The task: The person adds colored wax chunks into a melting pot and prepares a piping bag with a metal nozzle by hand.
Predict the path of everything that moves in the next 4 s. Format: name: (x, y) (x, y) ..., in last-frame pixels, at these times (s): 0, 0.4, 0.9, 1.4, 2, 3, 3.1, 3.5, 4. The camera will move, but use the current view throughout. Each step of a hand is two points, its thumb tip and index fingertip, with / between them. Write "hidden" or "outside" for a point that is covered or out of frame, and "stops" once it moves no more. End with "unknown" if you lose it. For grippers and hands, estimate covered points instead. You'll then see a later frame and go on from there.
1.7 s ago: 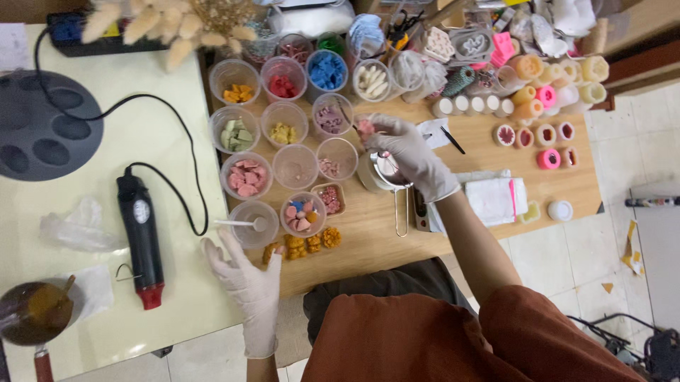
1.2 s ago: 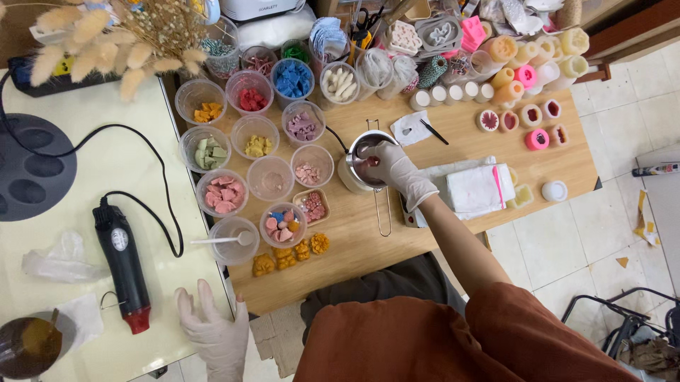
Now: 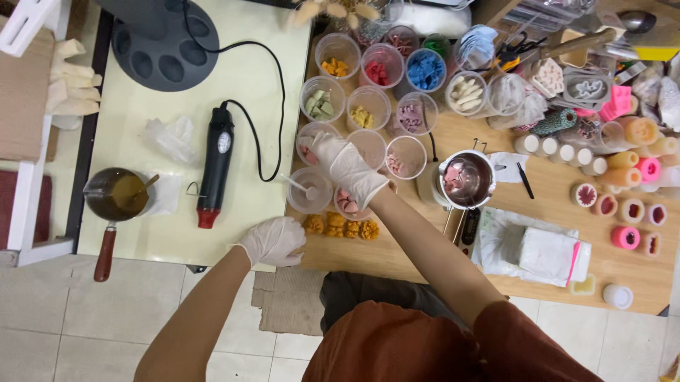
pink wax chunks: hidden hidden hidden hidden (311, 147) (471, 158) (468, 167) (463, 167) hidden
right hand: (311, 157)/(303, 148) (311, 151)/(309, 137) (314, 152)/(311, 136) (310, 151)/(301, 144) (315, 148)/(311, 145) (466, 172)/(467, 160) (464, 181)/(467, 170) (465, 176)/(468, 165) (501, 168)/(497, 158)

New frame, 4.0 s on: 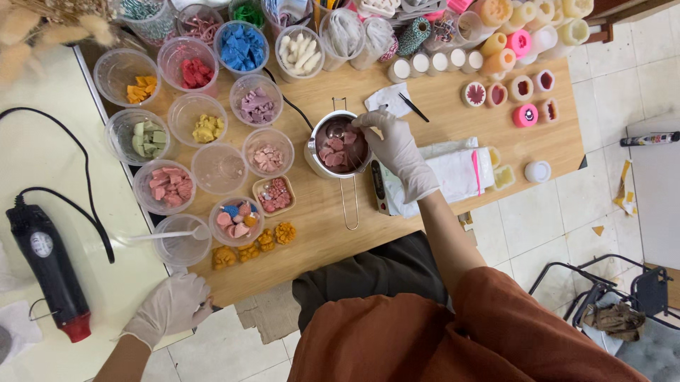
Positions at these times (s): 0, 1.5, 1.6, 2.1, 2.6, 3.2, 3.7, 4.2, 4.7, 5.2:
pink wax chunks: hidden hidden hidden hidden hidden hidden hidden (169, 176) (316, 135) (339, 141)
right hand: (365, 130)/(357, 123) (357, 174)/(348, 176) (355, 170)/(346, 176) (350, 262)/(355, 257) (170, 182)/(152, 177) (177, 185)/(173, 181) (189, 175)/(183, 173) (175, 182)/(162, 179) (320, 134)/(314, 123) (354, 150)/(349, 143)

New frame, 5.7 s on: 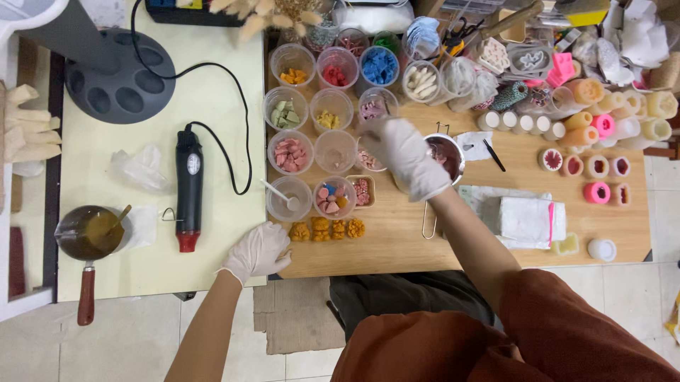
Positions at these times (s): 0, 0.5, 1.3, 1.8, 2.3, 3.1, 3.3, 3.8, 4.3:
pink wax chunks: hidden hidden hidden hidden hidden hidden hidden (310, 145) (437, 152)
right hand: (363, 141)/(360, 133) (295, 157)/(282, 140) (285, 158)/(282, 153) (280, 161)/(277, 157) (281, 161)/(280, 155) (288, 166)/(287, 165) (285, 166)/(282, 163) (314, 147)/(303, 134) (450, 145)/(440, 140)

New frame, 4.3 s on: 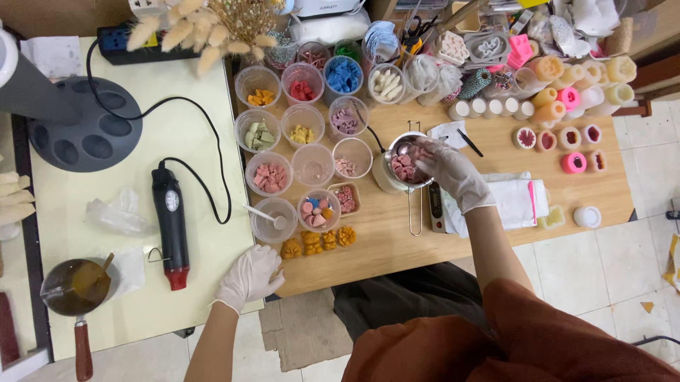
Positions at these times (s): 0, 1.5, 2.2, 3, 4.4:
metal spoon: hidden (424, 169) (426, 153) (416, 156) (408, 137)
left hand: (281, 276)/(270, 270) (280, 272)/(267, 268) (281, 272)/(270, 268) (405, 232)/(380, 215) (415, 206)/(382, 191)
right hand: (429, 144)/(419, 140) (421, 179)/(435, 163) (427, 163)/(426, 148) (423, 162)/(415, 150) (410, 135)/(405, 123)

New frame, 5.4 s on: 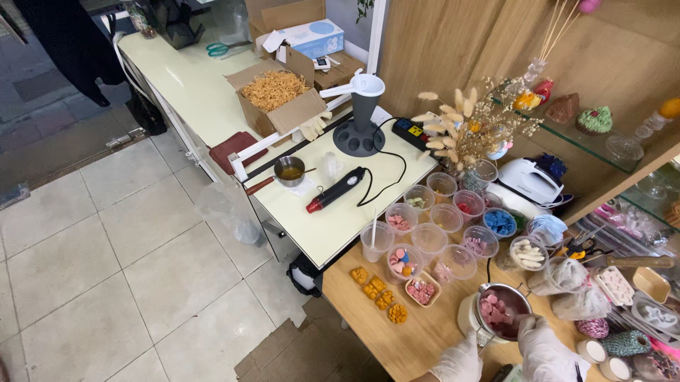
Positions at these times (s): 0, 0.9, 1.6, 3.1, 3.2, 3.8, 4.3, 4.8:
metal spoon: (515, 319) (521, 333) (524, 335) (521, 344) (516, 347) (523, 338) (519, 348) (523, 345)
left hand: (481, 362)/(467, 326) (476, 368)/(468, 331) (472, 381)/(464, 344) stops
right hand: (519, 312)/(517, 311) (531, 339)/(528, 333) (529, 348)/(533, 342) (527, 348)/(528, 341) (529, 346)/(529, 347) (530, 345)/(528, 337) (531, 349)/(527, 346) (537, 348)/(540, 346)

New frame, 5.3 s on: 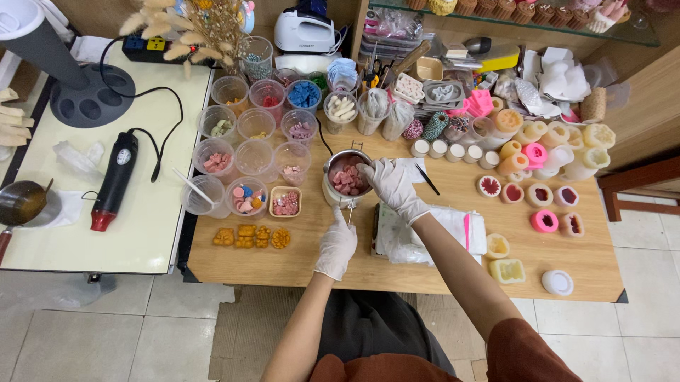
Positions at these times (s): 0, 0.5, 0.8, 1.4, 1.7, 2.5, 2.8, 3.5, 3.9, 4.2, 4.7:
metal spoon: (356, 168) (358, 179) (355, 164) (353, 185) (355, 167) (362, 177) (354, 165) (356, 183) (352, 165) (352, 167) (359, 183)
right hand: (368, 177)/(362, 165) (374, 168)/(363, 177) (362, 168)/(361, 162) (364, 165)/(362, 173) (360, 163)/(363, 158) (373, 163)/(368, 173) (363, 172)/(361, 166) (366, 169)/(364, 173) (364, 172)/(360, 164) stops

